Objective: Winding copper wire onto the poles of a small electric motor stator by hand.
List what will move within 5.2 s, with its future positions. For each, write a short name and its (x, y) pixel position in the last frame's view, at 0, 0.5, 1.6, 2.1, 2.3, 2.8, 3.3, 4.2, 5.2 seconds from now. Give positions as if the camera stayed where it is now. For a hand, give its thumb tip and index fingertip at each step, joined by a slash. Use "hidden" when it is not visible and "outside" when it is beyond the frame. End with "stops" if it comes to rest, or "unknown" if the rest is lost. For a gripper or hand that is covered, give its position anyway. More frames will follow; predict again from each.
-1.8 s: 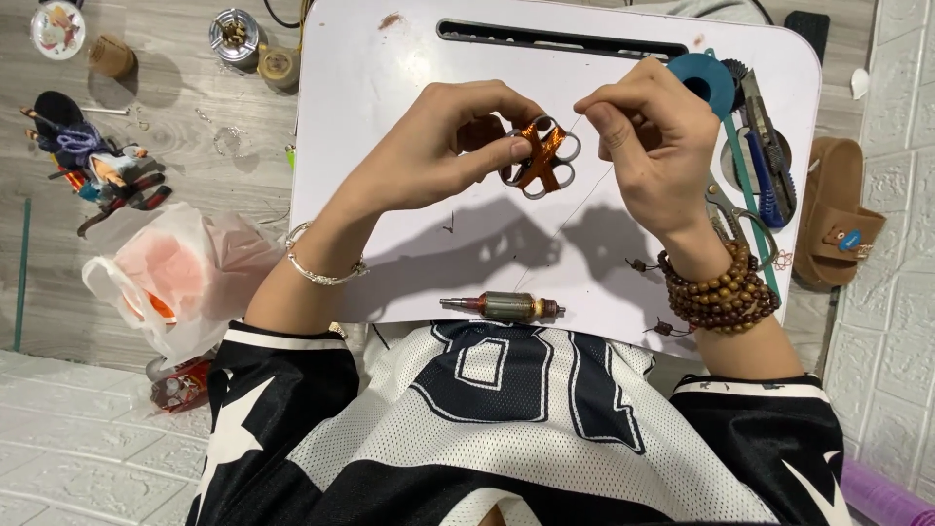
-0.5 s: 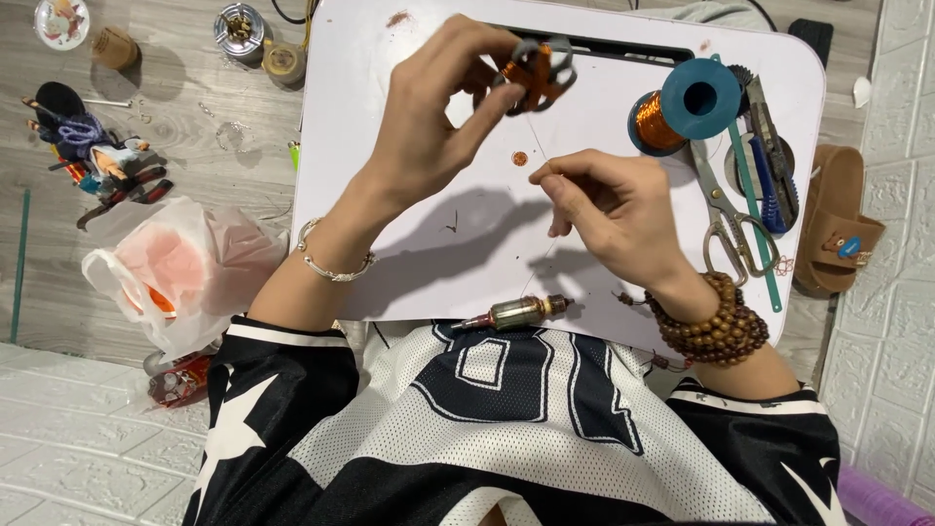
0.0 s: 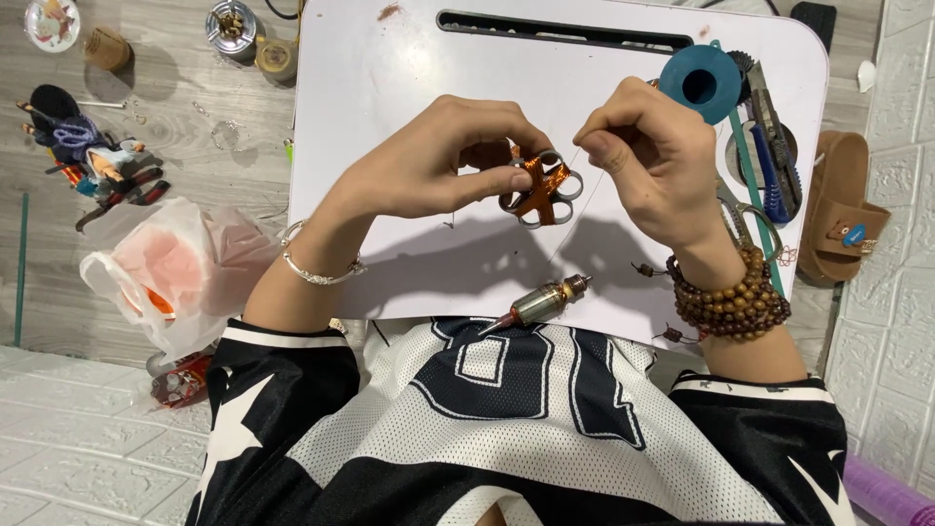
small motor stator with copper windings: (542, 188) (536, 88) (542, 169) (535, 67) (528, 65) (513, 52) (508, 39) (535, 138) (534, 85)
cylindrical motor rotor with shaft: (538, 304) (538, 304) (538, 304) (538, 304) (538, 304) (559, 284) (548, 274) (596, 286) (596, 286)
thin copper wire strand: (576, 149) (522, 157) (567, 140) (542, 139) (539, 144) (532, 162) (550, 156) (571, 145) (550, 148)
left hand: (532, 178)/(552, 157) (509, 97)/(512, 64) (531, 156)/(547, 138) (522, 92)/(498, 59) (514, 84)/(493, 51) (491, 63)/(478, 37) (491, 41)/(483, 25) (523, 138)/(542, 115) (511, 98)/(522, 67)
right hand: (586, 130)/(585, 139) (540, 160)/(523, 159) (582, 125)/(573, 137) (547, 158)/(531, 167) (546, 164)/(531, 169) (588, 257)/(570, 216) (586, 294)/(578, 255) (575, 137)/(572, 145) (559, 169)/(551, 168)

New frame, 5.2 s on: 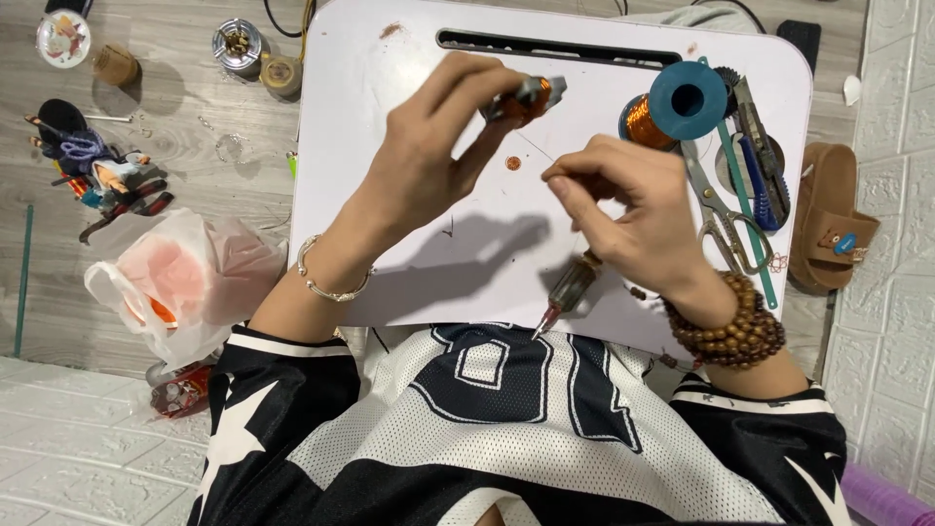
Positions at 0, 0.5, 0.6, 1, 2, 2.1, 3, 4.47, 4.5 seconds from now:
small motor stator with copper windings: (529, 98) (548, 172) (548, 145) (529, 90) (531, 92) (541, 111) (512, 77) (526, 159) (528, 164)
thin copper wire strand: (545, 158) (563, 135) (567, 177) (540, 157) (532, 164) (539, 164) (519, 168) (553, 126) (552, 135)
left hand: (507, 111)/(517, 82) (531, 169)/(541, 141) (528, 154)/(528, 117) (511, 107)/(509, 80) (521, 117)/(501, 85) (528, 131)/(518, 102) (500, 101)/(485, 67) (510, 157)/(529, 131) (515, 159)/(536, 133)
right hand: (553, 178)/(546, 177) (580, 129)/(568, 135) (562, 145)/(553, 155) (550, 173)/(540, 177) (536, 179)/(522, 182) (546, 172)/(535, 175) (529, 184)/(519, 189) (561, 128)/(551, 146) (547, 140)/(538, 157)

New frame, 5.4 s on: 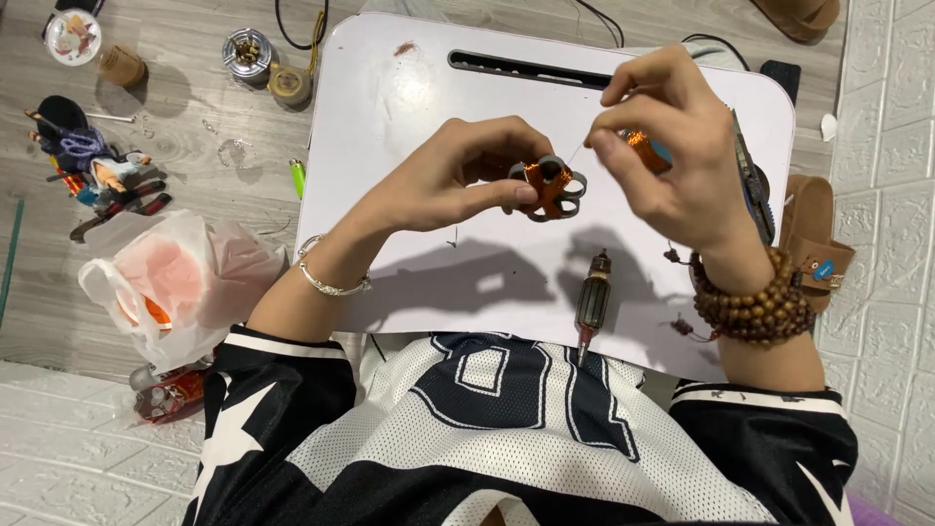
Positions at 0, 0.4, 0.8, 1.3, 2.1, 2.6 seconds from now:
small motor stator with copper windings: (548, 188) (540, 136) (540, 118) (546, 169) (550, 168) (548, 185)
thin copper wire strand: (581, 148) (523, 198) (559, 180) (560, 133) (623, 124) (567, 121)
left hand: (538, 191)/(551, 165) (520, 143)/(529, 108) (535, 140)/(538, 107) (531, 176)/(543, 147) (545, 180)/(549, 152) (529, 180)/(547, 157)
right hand: (595, 130)/(597, 137) (541, 190)/(523, 182) (568, 198)/(575, 200) (571, 154)/(558, 160) (653, 98)/(649, 109) (576, 101)/(575, 114)

